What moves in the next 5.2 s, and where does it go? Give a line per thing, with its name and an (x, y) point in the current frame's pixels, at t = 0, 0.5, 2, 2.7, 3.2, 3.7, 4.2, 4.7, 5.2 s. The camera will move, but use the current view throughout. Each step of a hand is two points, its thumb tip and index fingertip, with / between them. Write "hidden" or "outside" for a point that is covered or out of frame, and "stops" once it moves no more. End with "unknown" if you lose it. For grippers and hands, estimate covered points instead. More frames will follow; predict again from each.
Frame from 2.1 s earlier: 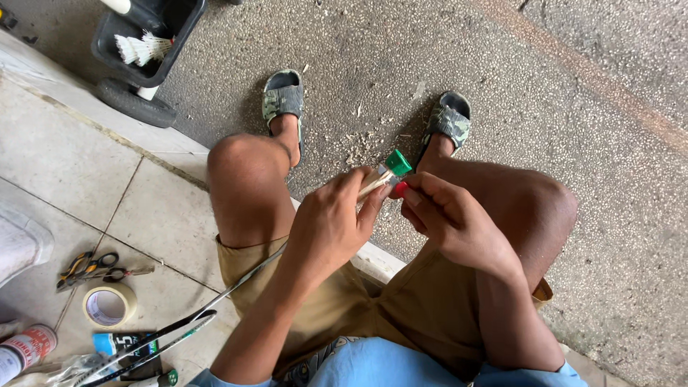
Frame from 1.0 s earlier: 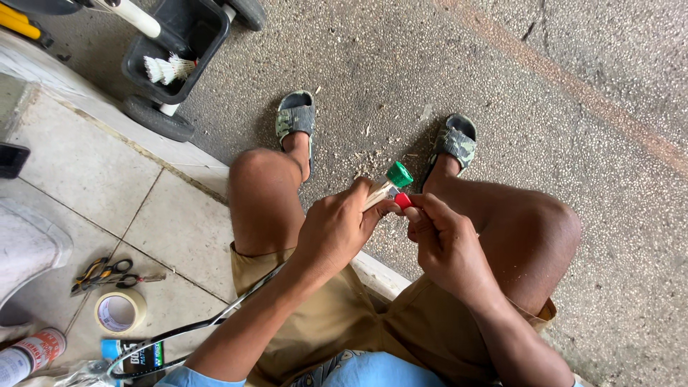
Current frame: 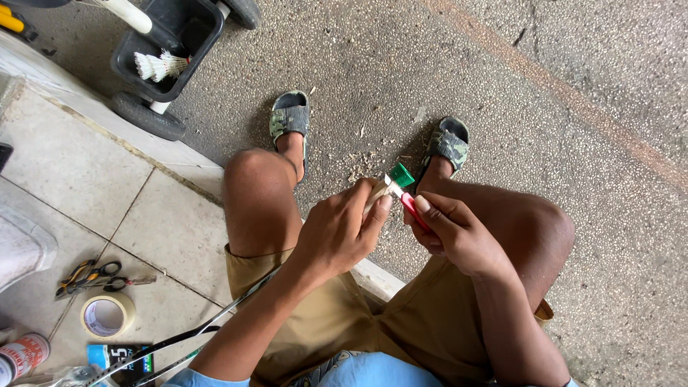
badminton racket with bare wooden handle and green cap: (376, 193) (373, 186) (394, 187) (394, 185) (392, 181) (393, 181) (392, 181) stops
red utility knife: (415, 211) (479, 193) (474, 194) (472, 186) (420, 183) hidden hidden hidden hidden
left hand: (388, 201)/(381, 196) (375, 193)/(375, 198) (394, 194)/(389, 195) (392, 194)/(390, 190) (399, 192)/(391, 181) (401, 193)/(392, 177) (400, 191)/(391, 177) (399, 195)/(389, 184) (397, 199)/(389, 182)
right hand: (417, 195)/(410, 226) (488, 178)/(471, 209) (438, 179)/(432, 192) (445, 178)/(451, 179) (420, 187)/(420, 182) (415, 186)/(418, 189) (417, 185)/(419, 189) (414, 194)/(425, 201) (415, 200)/(426, 200)

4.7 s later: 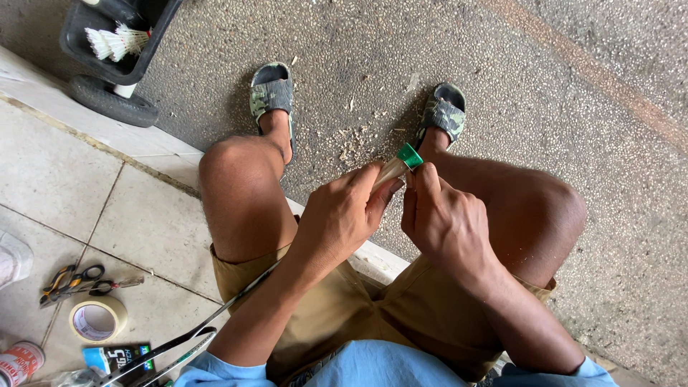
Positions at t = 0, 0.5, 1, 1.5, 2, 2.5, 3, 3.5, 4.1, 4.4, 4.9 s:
badminton racket with bare wooden handle and green cap: (386, 174) (385, 175) (382, 171) (385, 176) (390, 180) (391, 182) (392, 184) (391, 194) (357, 189) (363, 196) (389, 183)
red utility knife: hidden hidden hidden hidden hidden hidden (426, 186) (462, 174) (500, 171) (435, 186) (455, 165)
left hand: (394, 185)/(382, 172) (393, 189)/(382, 170) (389, 185)/(380, 168) (396, 189)/(384, 171) (406, 191)/(390, 178) (410, 193)/(390, 176) (414, 198)/(389, 179) (399, 205)/(403, 191) (342, 223)/(352, 193) (359, 230)/(363, 188) (341, 236)/(344, 217)
right hand: (411, 182)/(423, 189) (412, 189)/(424, 188) (427, 173)/(420, 189) (439, 181)/(434, 171) (425, 188)/(425, 187) (423, 195)/(430, 195) (428, 185)/(443, 223) (431, 158)/(420, 151) (486, 154)/(472, 192) (405, 179)/(418, 138) (438, 131)/(432, 117)

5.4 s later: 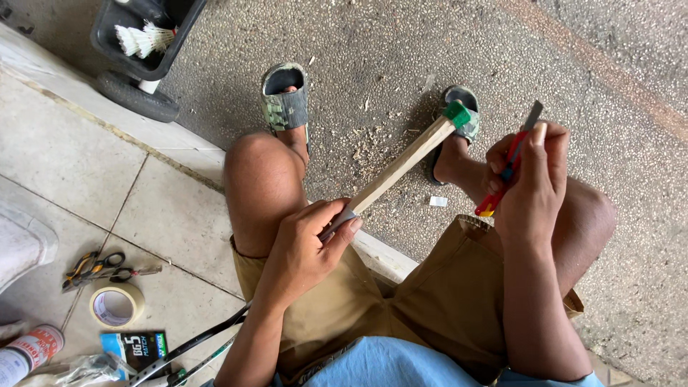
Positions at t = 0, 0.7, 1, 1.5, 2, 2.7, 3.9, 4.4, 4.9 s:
badminton racket with bare wooden handle and green cap: (400, 164) (395, 145) (391, 148) (395, 148) (393, 148) (393, 149) (397, 151) stops
red utility knife: (510, 167) (394, 223) (384, 229) (385, 232) (389, 227) (379, 222) (397, 227) stops
left hand: (358, 221)/(353, 222) (358, 216)/(357, 194) (353, 214)/(354, 190) (353, 214)/(353, 195) (354, 212)/(351, 193) (357, 212)/(350, 196) (360, 210)/(349, 201) stops
right hand: (537, 129)/(526, 143) (371, 218)/(364, 201) (365, 221)/(355, 220) (365, 217)/(355, 218) (364, 219)/(359, 219) (368, 210)/(359, 216) (369, 212)/(368, 215) stops

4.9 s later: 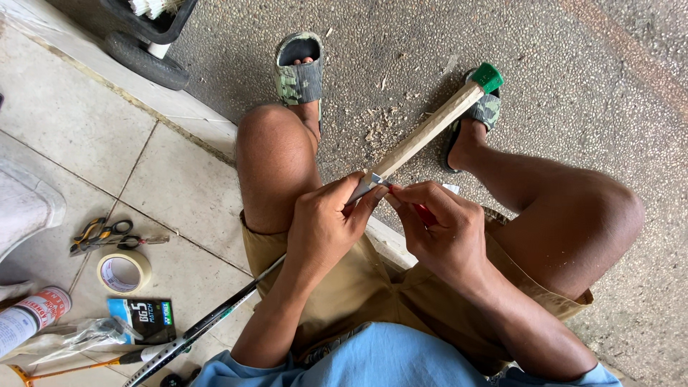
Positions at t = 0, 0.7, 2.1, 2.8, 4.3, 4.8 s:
badminton racket with bare wooden handle and green cap: (428, 130) (431, 125) (403, 121) (413, 125) (414, 137) (415, 139)
red utility knife: (421, 213) (424, 210) (415, 199) (410, 204) (421, 204) (427, 201)
left hand: (384, 191)/(370, 181) (386, 188)/(361, 202) (347, 182)/(363, 165) (375, 184)/(369, 168) (383, 182)/(362, 186) (392, 178)/(356, 197)
right hand: (394, 192)/(391, 197) (394, 189)/(395, 193) (386, 193)/(395, 169) (391, 186)/(386, 186) (398, 185)/(397, 185) (405, 178)/(405, 177)

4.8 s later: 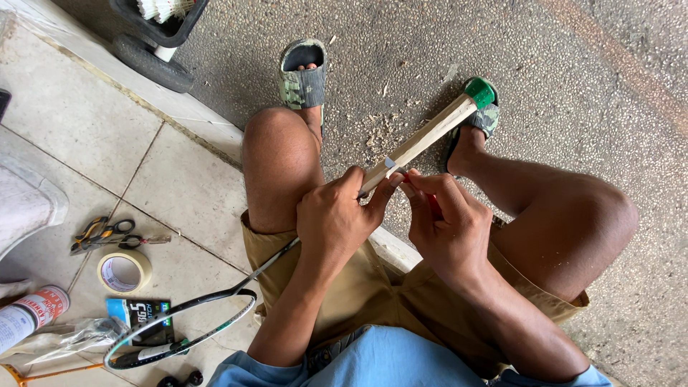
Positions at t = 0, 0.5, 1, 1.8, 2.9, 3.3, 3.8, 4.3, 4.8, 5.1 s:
badminton racket with bare wooden handle and green cap: (419, 142) (421, 145) (425, 147) (418, 133) (391, 152) (434, 211) (421, 232) (414, 233) stops
red utility knife: (431, 202) (415, 180) (466, 173) (510, 174) (504, 253) (459, 289) (408, 285) (381, 296) (377, 284) (379, 284)
left hand: (397, 180)/(361, 197) (398, 185)/(365, 201) (396, 185)/(395, 154) (386, 179)/(384, 156) (403, 228)/(411, 196) (382, 246)/(404, 223) (374, 263)/(397, 229) (361, 265)/(391, 238) (360, 270)/(392, 230) (364, 266)/(392, 230)
right hand: (410, 179)/(409, 178) (420, 181)/(412, 171) (431, 151)/(428, 155) (453, 173)/(479, 178) (456, 245)/(476, 200) (460, 298)/(449, 277) (406, 264)/(384, 266) (375, 276)/(364, 306) stops

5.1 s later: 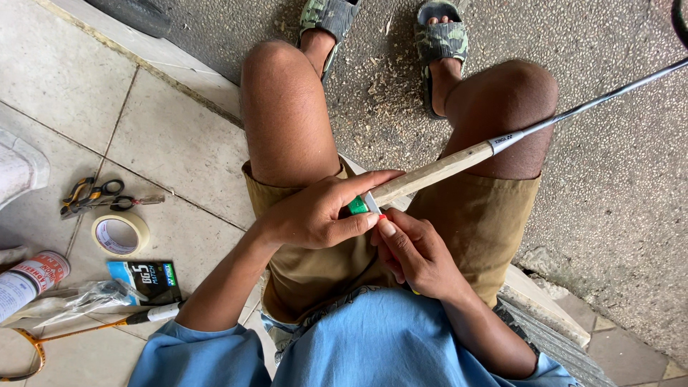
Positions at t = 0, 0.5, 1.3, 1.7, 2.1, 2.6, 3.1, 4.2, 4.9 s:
red utility knife: (389, 232) (393, 243) (399, 228) (395, 233) (395, 232) (409, 235) (396, 234) (405, 233) (424, 231)
left hand: (373, 214)/(403, 174) (375, 216)/(404, 173) (381, 211)/(400, 178) (380, 214)/(401, 178) (377, 209)/(398, 176) (390, 202)/(403, 176) (384, 206)/(404, 175) (388, 204)/(404, 177) (401, 198)/(407, 180)
right hand: (383, 222)/(376, 253) (383, 224)/(376, 256) (394, 215)/(383, 246) (389, 218)/(382, 250) (391, 217)/(379, 249) (405, 208)/(389, 236) (391, 216)/(381, 248) (398, 211)/(390, 246) (428, 203)/(404, 227)

